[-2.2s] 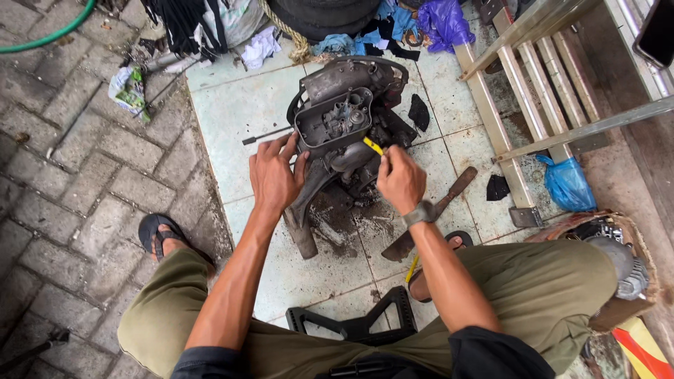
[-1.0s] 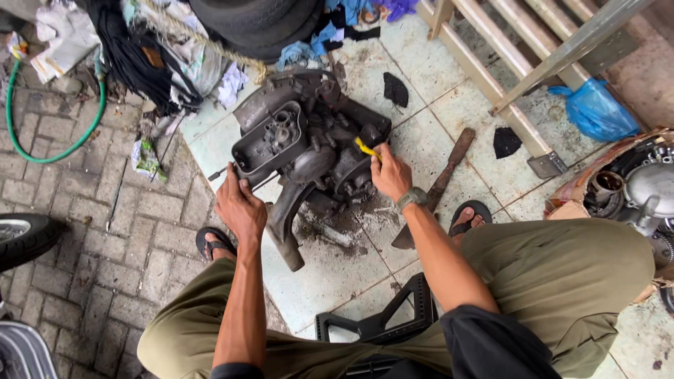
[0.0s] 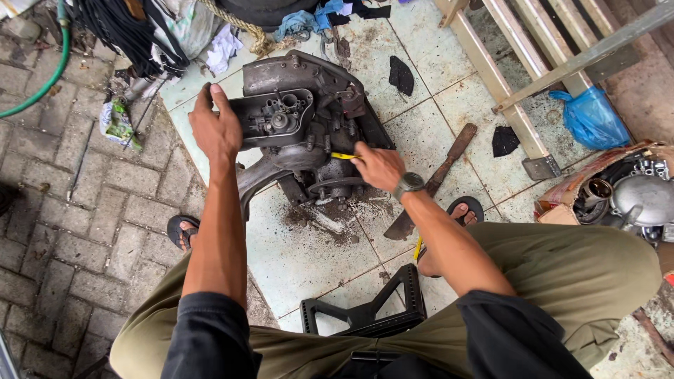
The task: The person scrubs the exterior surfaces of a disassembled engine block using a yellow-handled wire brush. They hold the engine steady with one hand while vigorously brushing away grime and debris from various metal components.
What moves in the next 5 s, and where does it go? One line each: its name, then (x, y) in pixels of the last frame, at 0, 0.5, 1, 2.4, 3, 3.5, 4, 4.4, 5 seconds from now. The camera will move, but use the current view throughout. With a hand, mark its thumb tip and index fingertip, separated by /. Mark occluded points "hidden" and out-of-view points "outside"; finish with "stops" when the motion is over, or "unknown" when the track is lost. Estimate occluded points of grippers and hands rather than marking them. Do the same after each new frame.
yellow-handled wire brush: (351, 158) (364, 155) (374, 147) (371, 159) (373, 152) (386, 141) (357, 164) (368, 172) (385, 175)
left hand: (216, 86)/(210, 85) (211, 87)/(209, 90) (212, 88)/(217, 91) stops
right hand: (357, 161)/(359, 158) (371, 159)/(375, 157) (378, 148)/(383, 149) (375, 158)/(374, 156) (374, 153)/(378, 152) (390, 141)/(398, 142) (358, 163)/(364, 163) (368, 171)/(373, 170) (388, 174)/(401, 178)

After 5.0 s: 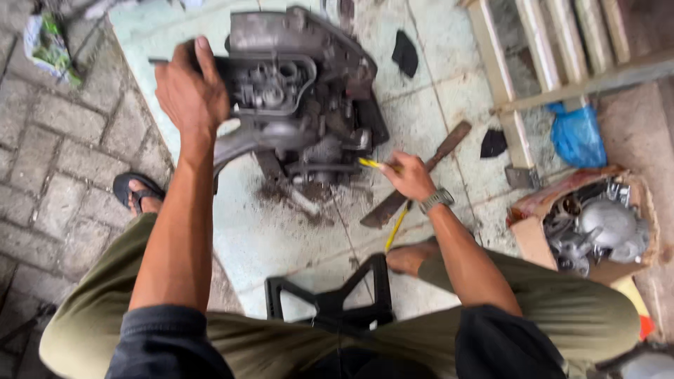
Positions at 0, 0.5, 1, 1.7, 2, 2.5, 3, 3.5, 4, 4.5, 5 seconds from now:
yellow-handled wire brush: (377, 165) (356, 155) (386, 163) (375, 139) (380, 133) (362, 143) (354, 140) (370, 140) (378, 124) (370, 135) (366, 146)
left hand: (200, 39)/(197, 45) (195, 37)/(199, 52) (196, 36)/(199, 49) (196, 38)/(197, 43) (196, 37)/(198, 43) (197, 37)/(200, 48) (196, 38)/(201, 52) (198, 40)/(202, 55) (199, 41)/(204, 58) (194, 39)/(197, 45) (198, 38)/(203, 47)
right hand: (381, 165)/(393, 171) (358, 158)/(363, 160) (393, 162)/(394, 166) (380, 138)/(387, 144) (387, 134)/(391, 136) (364, 142)/(370, 143) (354, 140)/(364, 142) (371, 140)/(379, 143) (384, 125)/(390, 130) (375, 142)/(377, 139) (374, 156)/(373, 154)

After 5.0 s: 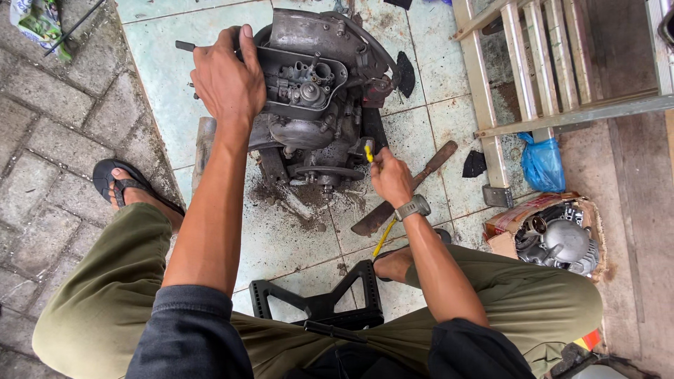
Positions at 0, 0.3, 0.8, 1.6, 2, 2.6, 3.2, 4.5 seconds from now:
yellow-handled wire brush: (370, 156) (367, 154) (367, 143) (371, 147) (365, 160) (366, 151) (364, 156) (356, 142)
right hand: (376, 165)/(376, 163) (370, 165)/(368, 156) (371, 147)/(370, 149) (375, 153)/(374, 155) (372, 169)/(366, 164) (372, 160)/(370, 160) (366, 163)/(370, 165) (355, 149)/(356, 149)

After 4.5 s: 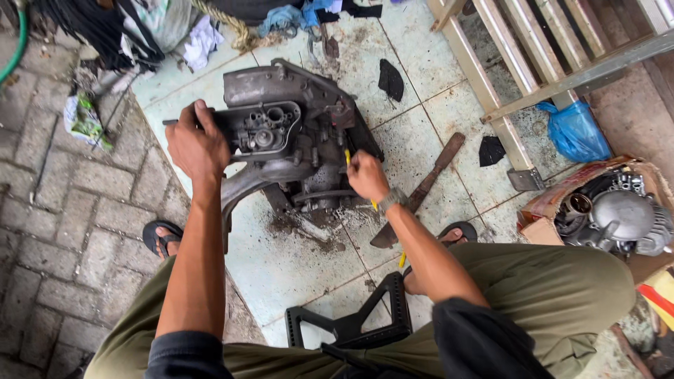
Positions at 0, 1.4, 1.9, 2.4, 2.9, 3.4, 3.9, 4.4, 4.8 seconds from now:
yellow-handled wire brush: (350, 161) (344, 146) (337, 149) (323, 129) (319, 130) (328, 141) (333, 141) (325, 143) (316, 143)
right hand: (349, 168)/(351, 168) (343, 155)/(342, 151) (341, 161)/(339, 153) (327, 142)/(325, 136) (322, 145)/(321, 141) (333, 149)/(334, 147) (332, 145)/(336, 147) (326, 149)/(327, 151) (316, 146)/(321, 147)

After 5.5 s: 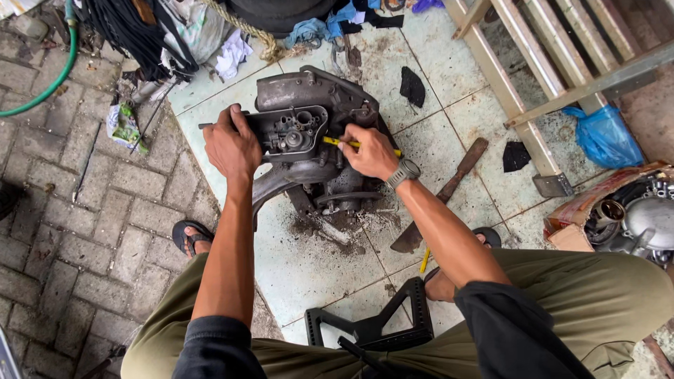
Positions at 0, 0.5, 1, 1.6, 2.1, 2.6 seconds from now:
yellow-handled wire brush: (342, 143) (347, 152) (342, 153) (365, 146) (349, 158) (366, 171)
right hand: (343, 146)/(345, 146) (348, 158)/(354, 160) (344, 164)/(345, 166) (368, 155)/(368, 156) (354, 173)/(353, 170) (380, 175)/(372, 168)

